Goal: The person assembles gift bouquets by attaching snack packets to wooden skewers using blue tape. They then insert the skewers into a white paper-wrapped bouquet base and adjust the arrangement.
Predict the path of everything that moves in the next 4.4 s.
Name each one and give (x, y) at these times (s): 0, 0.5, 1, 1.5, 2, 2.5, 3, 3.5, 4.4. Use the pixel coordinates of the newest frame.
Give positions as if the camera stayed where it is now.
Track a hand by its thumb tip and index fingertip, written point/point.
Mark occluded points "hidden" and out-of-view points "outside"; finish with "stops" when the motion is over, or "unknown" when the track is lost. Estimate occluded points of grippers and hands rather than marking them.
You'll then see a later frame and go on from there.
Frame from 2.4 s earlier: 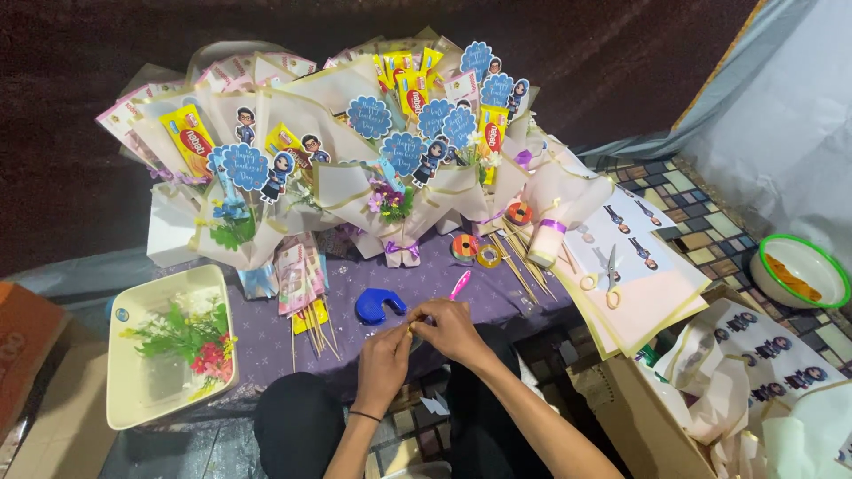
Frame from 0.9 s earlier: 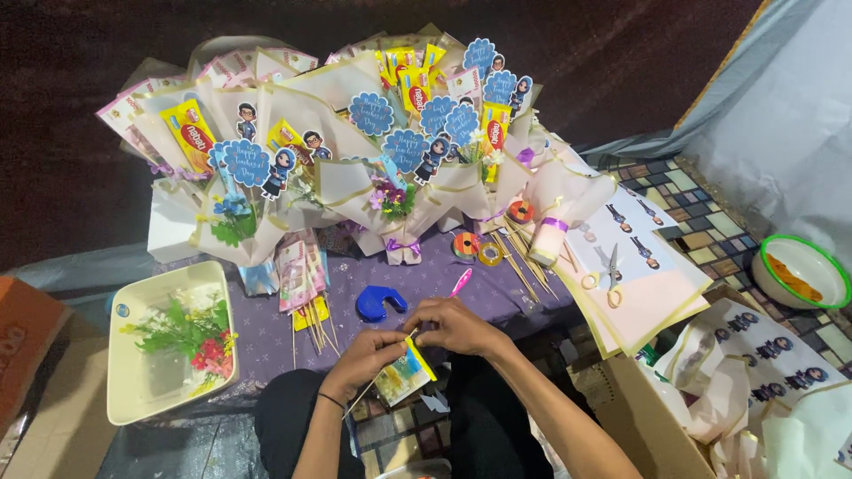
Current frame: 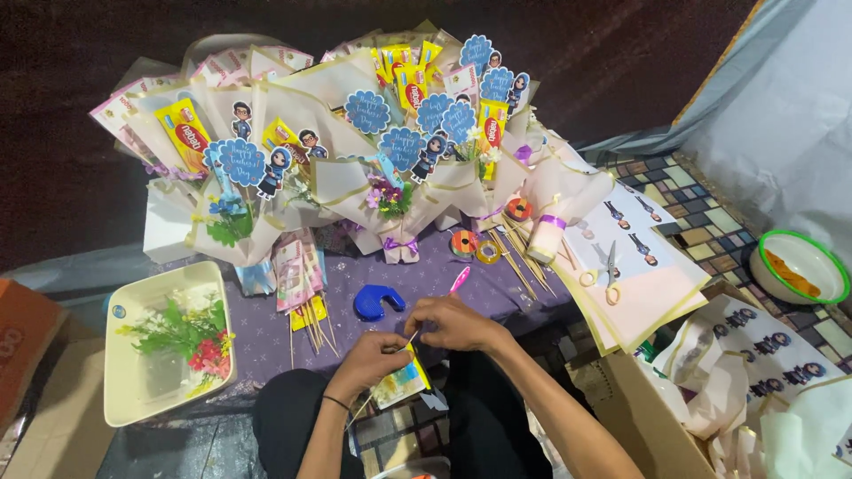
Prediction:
wooden skewer: (381, 381) (381, 375) (413, 390) (398, 370) (407, 382) (400, 391) (417, 386) (412, 386) (426, 367)
left hand: (407, 358)/(411, 357) (405, 347)/(407, 360) (405, 348)/(405, 359) (402, 336)/(403, 341) (406, 344)/(409, 332) (405, 342)/(407, 329) (408, 344)/(409, 338) stops
right hand: (429, 339)/(412, 333) (423, 336)/(417, 326) (417, 343)/(409, 332) (412, 337)/(403, 331) (417, 331)/(408, 322) (417, 330)/(410, 320) (416, 328)/(410, 316) (415, 332)/(407, 316) (419, 341)/(402, 321)

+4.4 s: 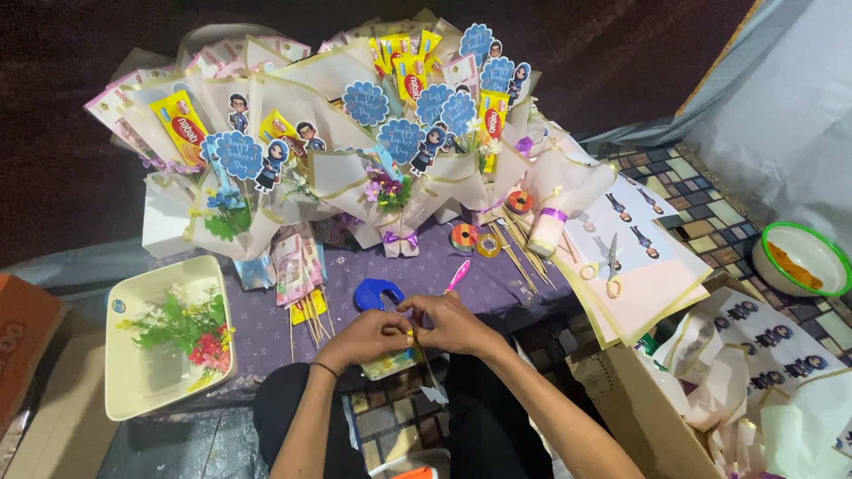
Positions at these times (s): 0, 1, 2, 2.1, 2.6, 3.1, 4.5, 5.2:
black, blue and yellow snack packet: (390, 361) (379, 296) (375, 294) (375, 293) (379, 298) (377, 296) (378, 299) (388, 341)
wooden skewer: (426, 362) (426, 317) (397, 337) (399, 337) (405, 337) (402, 341) (404, 342) (407, 349)
left hand: (409, 345)/(410, 339) (368, 304)/(369, 295) (378, 308)/(378, 301) (381, 307)/(383, 294) (403, 323)/(404, 319) (405, 317)/(403, 307) (346, 294)/(377, 288) (399, 325)/(411, 308)
right hand: (419, 336)/(402, 316) (434, 300)/(415, 276) (418, 292)/(411, 269) (417, 292)/(412, 270) (420, 289)/(414, 282) (418, 289)/(413, 282) (412, 312)/(400, 303) (408, 310)/(398, 291)

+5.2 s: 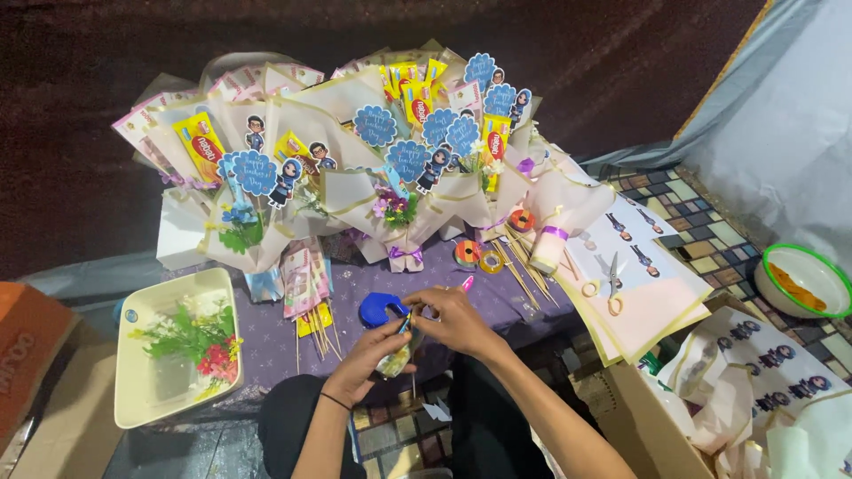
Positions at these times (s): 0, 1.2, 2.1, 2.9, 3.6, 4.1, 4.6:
black, blue and yellow snack packet: (394, 353) (397, 356) (397, 359) (394, 360) (397, 364) (401, 369) (401, 372)
wooden skewer: (413, 359) (407, 372) (405, 372) (380, 376) (384, 385) (392, 385) (393, 395)
left hand: (405, 337)/(416, 320) (413, 341)/(411, 336) (411, 347)/(411, 342) (398, 348)/(397, 348) (397, 349)/(396, 356) (405, 352)/(410, 350) (405, 353)/(411, 348)
right hand: (414, 322)/(404, 303) (412, 329)/(404, 311) (414, 335)/(404, 318) (412, 342)/(404, 332) (416, 346)/(407, 333) (410, 348)/(412, 344) (411, 348)/(409, 340)

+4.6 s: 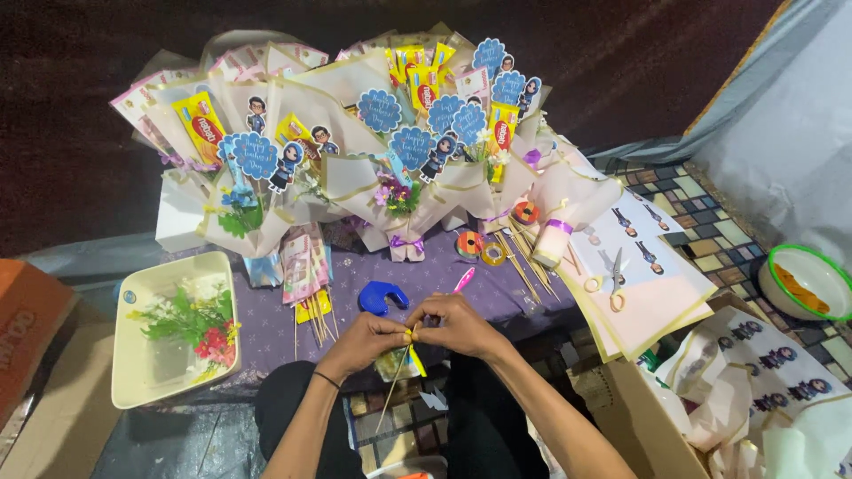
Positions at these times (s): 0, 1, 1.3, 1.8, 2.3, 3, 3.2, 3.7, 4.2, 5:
black, blue and yellow snack packet: (401, 361) (398, 359) (400, 362) (398, 358) (399, 354) (395, 354) (402, 347) (402, 328) (401, 331) (401, 336)
wooden skewer: (393, 383) (396, 370) (393, 380) (415, 383) (410, 383) (414, 384) (416, 374) (398, 365) hidden hidden
left hand: (406, 342)/(411, 337) (407, 340)/(411, 335) (407, 350)/(411, 339) (405, 340)/(408, 334) (406, 336)/(411, 330) (404, 335)/(410, 335) (406, 336)/(410, 330) (422, 330)/(411, 312) (408, 313)/(409, 304) (403, 318)/(405, 310)
right hand: (412, 338)/(411, 330) (415, 342)/(407, 321) (420, 337)/(411, 319) (421, 329)/(412, 314) (416, 329)/(408, 313) (417, 331)/(411, 323) (419, 327)/(415, 323) (417, 316)/(413, 310) (413, 311)/(408, 303) (413, 312)/(406, 306)

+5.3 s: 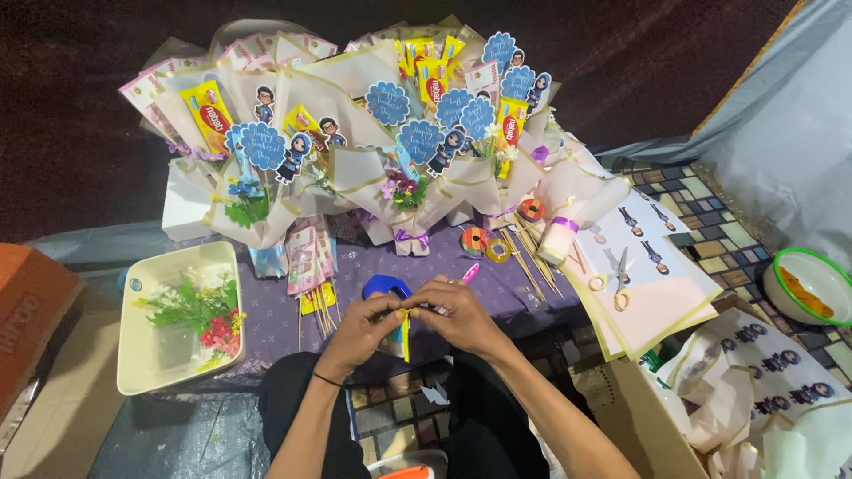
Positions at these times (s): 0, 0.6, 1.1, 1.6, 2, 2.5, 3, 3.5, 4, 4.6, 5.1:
black, blue and yellow snack packet: (397, 338) (395, 351) (406, 348) (407, 326) (409, 326) (397, 345) (387, 372) (405, 340) (428, 326) (392, 286) (401, 290)
wooden skewer: hidden hidden (387, 359) hidden hidden hidden (405, 369) (386, 351) (400, 338) (417, 324) (410, 345)
left hand: (404, 315)/(408, 314) (402, 333)/(399, 333) (407, 325)/(413, 313) (416, 330)/(416, 302) (409, 311)/(414, 305) (405, 315)/(407, 314) (402, 333)/(397, 338) (402, 315)/(410, 296) (449, 381)/(422, 290) (416, 312)/(421, 318) (411, 321)/(424, 319)
right hand: (409, 313)/(403, 310) (405, 321)/(399, 321) (408, 313)/(412, 319) (416, 303)/(419, 307) (416, 301)/(419, 303) (413, 311)/(407, 304) (402, 323)/(402, 330) (412, 295)/(416, 297) (440, 278)/(437, 273) (438, 271)/(437, 270) (428, 286)/(433, 282)

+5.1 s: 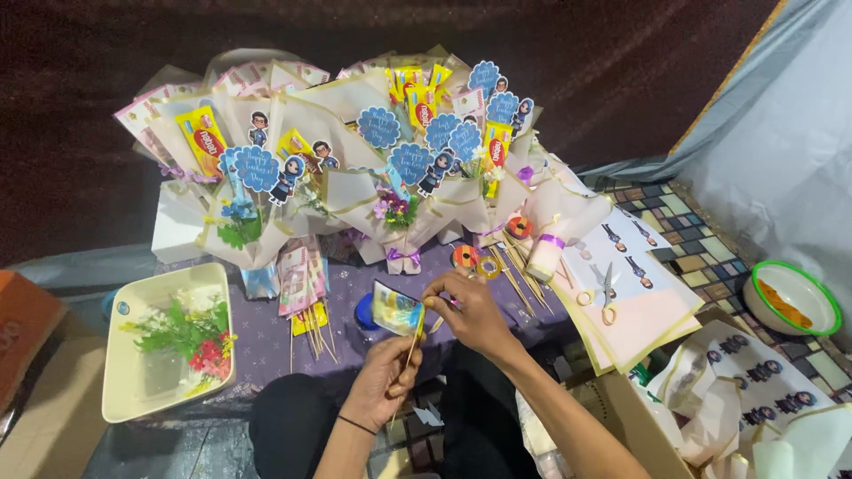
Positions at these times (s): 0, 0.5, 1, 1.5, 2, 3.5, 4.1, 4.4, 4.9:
black, blue and yellow snack packet: (397, 310) (398, 317) (421, 333) (427, 336) (433, 340) (435, 380) (461, 347) (461, 347) (440, 332)
wooden skewer: (406, 365) (409, 350) (416, 349) (414, 352) hidden hidden (417, 370) (419, 377) (404, 368)
left hand: (406, 340)/(419, 338) (383, 327)/(392, 334) (404, 343)/(417, 344) (429, 358)/(412, 396) (408, 335)/(411, 355) (406, 361)/(410, 362) (418, 347)/(422, 350) (422, 351)/(424, 358) (410, 344)/(413, 348)
right hand: (423, 305)/(427, 301) (434, 299)/(437, 299) (430, 307)/(432, 305) (437, 302)/(443, 305) (434, 307)/(446, 311) (425, 324)/(431, 324) (437, 296)/(436, 302) (440, 303)/(437, 307) (443, 327)/(434, 311)

